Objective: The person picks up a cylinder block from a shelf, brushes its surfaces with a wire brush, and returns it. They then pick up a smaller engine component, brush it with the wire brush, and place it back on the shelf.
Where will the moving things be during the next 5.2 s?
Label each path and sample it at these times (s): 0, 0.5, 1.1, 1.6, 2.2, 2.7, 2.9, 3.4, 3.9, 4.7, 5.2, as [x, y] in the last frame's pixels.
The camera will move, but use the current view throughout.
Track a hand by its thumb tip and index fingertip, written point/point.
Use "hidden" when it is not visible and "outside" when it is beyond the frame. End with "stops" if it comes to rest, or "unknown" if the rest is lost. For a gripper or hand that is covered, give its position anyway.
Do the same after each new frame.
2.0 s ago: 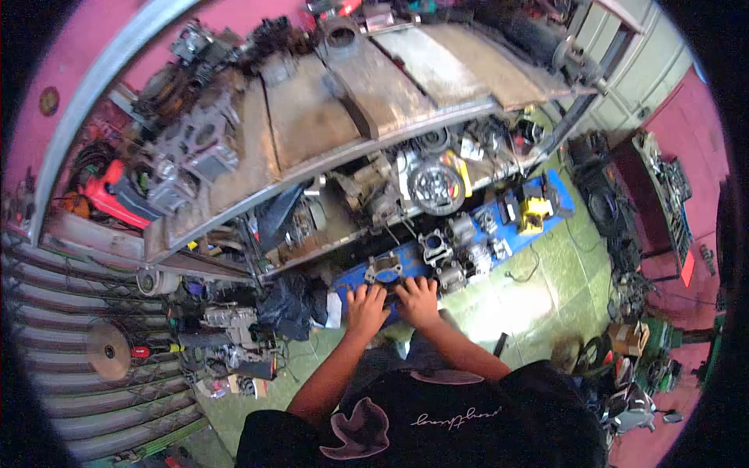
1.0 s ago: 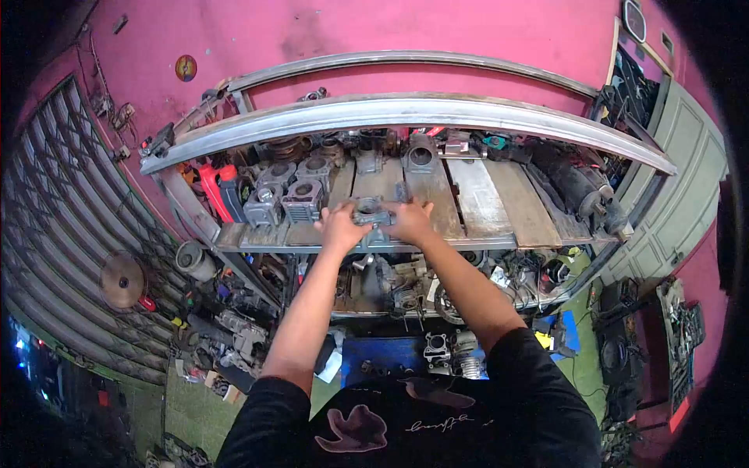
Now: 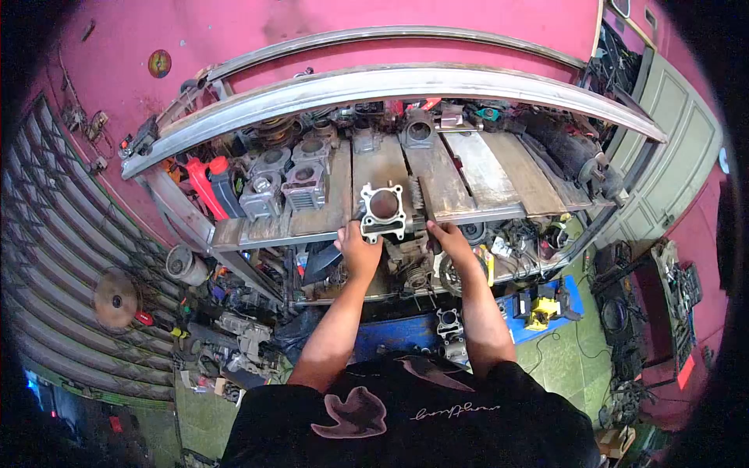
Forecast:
grey metal cylinder block: [383, 211] [383, 210] [384, 209] [384, 205] [387, 205] [383, 204] [384, 210] [390, 216] [391, 198] [378, 190] [381, 190]
wooden-handled wire brush: [420, 211] [413, 232] [398, 240] [390, 212] [367, 220] [387, 220] [394, 227] [400, 228] [405, 220] [392, 213] [395, 211]
left hand: [379, 235]/[361, 226] [381, 235]/[364, 224] [381, 236]/[365, 224] [380, 233]/[363, 220] [368, 230]/[362, 214] [384, 225]/[363, 216] [381, 237]/[364, 225] [388, 243]/[371, 229] [377, 221]/[367, 204] [375, 216]/[363, 195] [382, 190]/[365, 164]
right hand: [426, 225]/[430, 228] [409, 271]/[419, 246] [394, 280]/[402, 254] [383, 255]/[397, 224] [369, 263]/[376, 228] [391, 257]/[399, 221] [408, 265]/[410, 238] [410, 248]/[408, 235] [412, 213]/[404, 220] [399, 217]/[391, 206] [392, 229]/[399, 209]

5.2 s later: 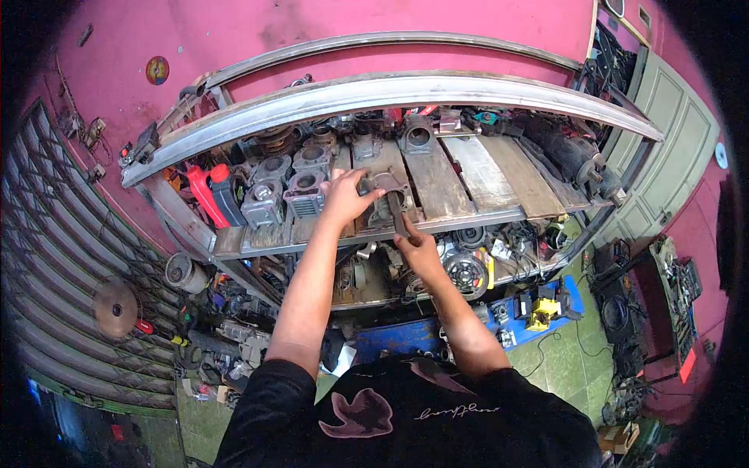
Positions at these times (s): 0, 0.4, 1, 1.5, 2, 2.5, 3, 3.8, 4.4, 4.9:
wooden-handled wire brush: [398, 218] [397, 210] [409, 224] [411, 227] [420, 223] [415, 231] [402, 218] [401, 214] [399, 209] [394, 217]
right hand: [396, 235]/[402, 215] [396, 233]/[395, 203] [412, 230]/[407, 223] [437, 229]/[420, 225] [445, 231]/[435, 228] [433, 238]/[415, 230] [418, 253]/[405, 223] [417, 209]/[409, 213] [385, 227]/[388, 219] [390, 250]/[396, 211]

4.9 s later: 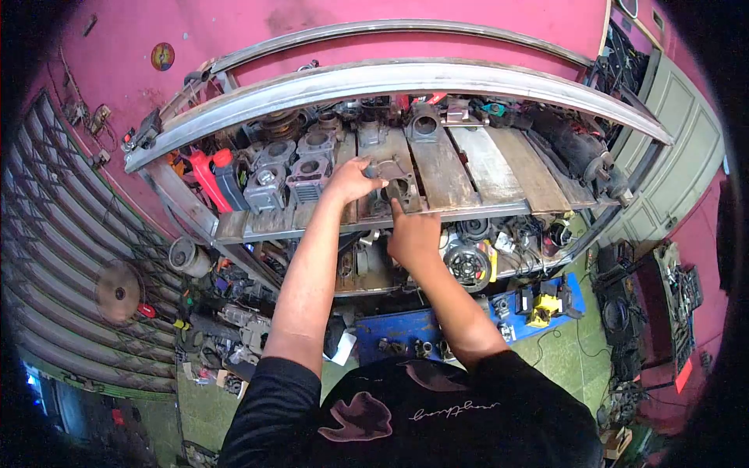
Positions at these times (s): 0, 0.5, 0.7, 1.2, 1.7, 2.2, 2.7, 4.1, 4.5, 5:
grey metal cylinder block: [390, 187] [389, 187] [389, 186] [388, 187] [393, 189] [392, 189] [394, 166] [369, 193] stops
wooden-handled wire brush: [397, 205] [406, 211] [402, 206] [431, 224] [425, 185] [437, 213] [442, 197] [392, 213] [408, 198] [422, 234]
left hand: [385, 186]/[368, 161] [387, 186]/[367, 158] [386, 186]/[369, 158] [386, 187]/[370, 158] [382, 193]/[374, 159] [400, 186]/[385, 160] [384, 185]/[375, 151] [360, 219]/[351, 189] stops
right hand: [392, 238]/[398, 199] [417, 212]/[402, 206] [385, 223]/[398, 193] [461, 252]/[445, 231] [424, 200]/[426, 182] [442, 250]/[445, 220] [436, 239]/[452, 202] [399, 255]/[402, 220] [409, 246]/[418, 209] [420, 271]/[433, 239]

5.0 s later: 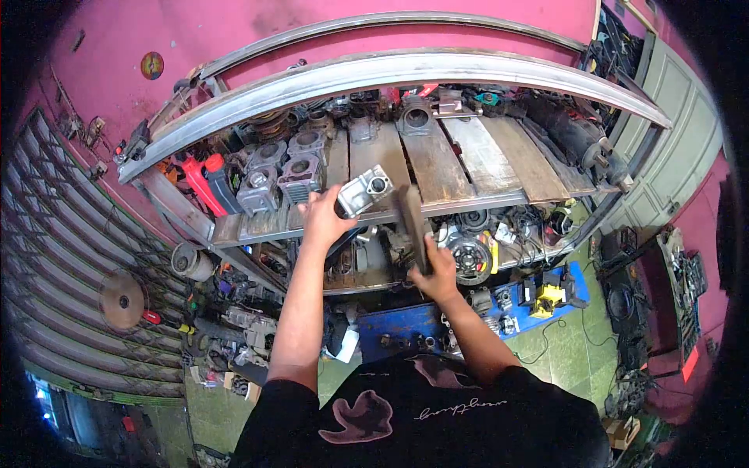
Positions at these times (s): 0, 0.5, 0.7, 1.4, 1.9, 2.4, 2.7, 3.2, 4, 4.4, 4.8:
grey metal cylinder block: [364, 191] [361, 186] [360, 186] [372, 179] [377, 173] [369, 185] [367, 181] [371, 183] [384, 179] [383, 180] [390, 171]
wooden-handled wire brush: [414, 229] [407, 239] [404, 229] [453, 215] [436, 196] [365, 164] [384, 210] [386, 200] [409, 207] [411, 202] [441, 199]
left hand: [353, 222]/[343, 189] [354, 216]/[341, 186] [353, 215]/[340, 186] [384, 189]/[360, 164] [369, 194]/[356, 159] [365, 210]/[354, 175] [360, 204]/[351, 173] [363, 207]/[353, 175] [380, 200]/[373, 169] [378, 201]/[372, 169] [390, 192]/[380, 158]
right hand: [415, 266]/[426, 234] [422, 279]/[419, 241] [411, 270]/[415, 231] [450, 254]/[459, 225] [434, 243]/[452, 197] [373, 210]/[375, 161] [389, 264]/[396, 212] [389, 252]/[398, 204] [414, 255]/[424, 209] [413, 247]/[421, 201] [435, 246]/[451, 202]

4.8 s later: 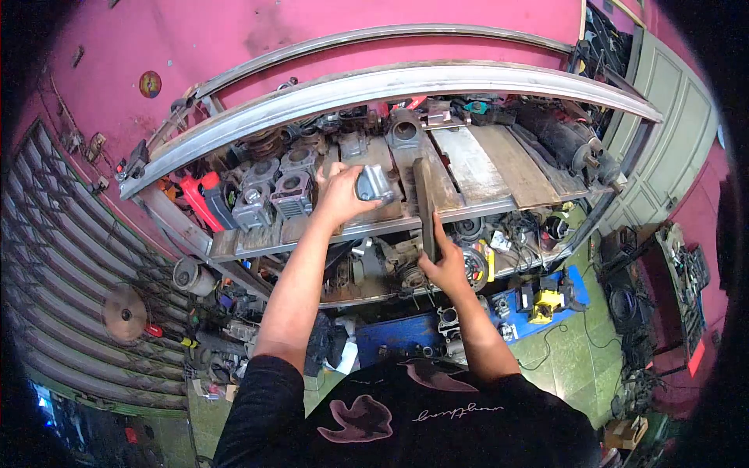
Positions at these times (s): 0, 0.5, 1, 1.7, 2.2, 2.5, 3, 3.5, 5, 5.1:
grey metal cylinder block: [374, 185] [353, 204] [357, 200] [364, 199] [361, 201] [360, 195] [362, 189] [373, 195] [383, 187] [385, 186]
wooden-handled wire brush: [425, 209] [386, 221] [394, 216] [354, 218] [372, 199] [402, 200] [412, 242] [437, 230] [413, 193] [418, 195]
left hand: [376, 205]/[365, 173] [359, 224]/[339, 195] [366, 216]/[346, 194] [356, 224]/[342, 200] [366, 220]/[345, 196] [365, 216]/[342, 198] [368, 209]/[345, 180] [384, 196]/[364, 169] [374, 209]/[365, 176] [375, 209]/[367, 174]
right hand: [421, 256]/[435, 212] [390, 268]/[396, 219] [396, 260]/[406, 214] [371, 265]/[363, 218] [383, 241]/[383, 195] [406, 248]/[413, 199] [412, 278]/[423, 239] [435, 269]/[448, 233] [405, 233]/[423, 194] [412, 235]/[431, 196]

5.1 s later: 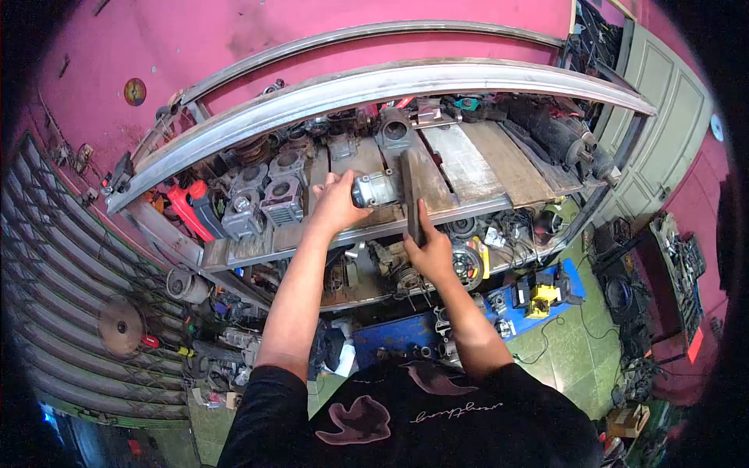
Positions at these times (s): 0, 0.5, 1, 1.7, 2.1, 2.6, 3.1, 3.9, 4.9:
grey metal cylinder block: [377, 190] [388, 190] [386, 200] [376, 201] [376, 202] [377, 207] [379, 201] [359, 195] [347, 182]
wooden-handled wire brush: [412, 198] [423, 229] [405, 206] [387, 201] [405, 204] [398, 196] [417, 192] [433, 169] [449, 173]
left hand: [368, 213]/[358, 178] [393, 208]/[390, 177] [381, 222]/[373, 190] [375, 226]/[360, 196] [376, 230]/[359, 203] [376, 231]/[361, 205] [379, 229]/[361, 205] [359, 208]/[347, 207] [362, 226]/[327, 201]
right hand: [407, 239]/[425, 199] [419, 267]/[430, 234] [401, 249]/[417, 205] [392, 242]/[405, 201] [406, 244]/[421, 207] [407, 238]/[417, 198] [409, 227]/[429, 199] [441, 184]/[444, 177] [357, 180]/[368, 179]

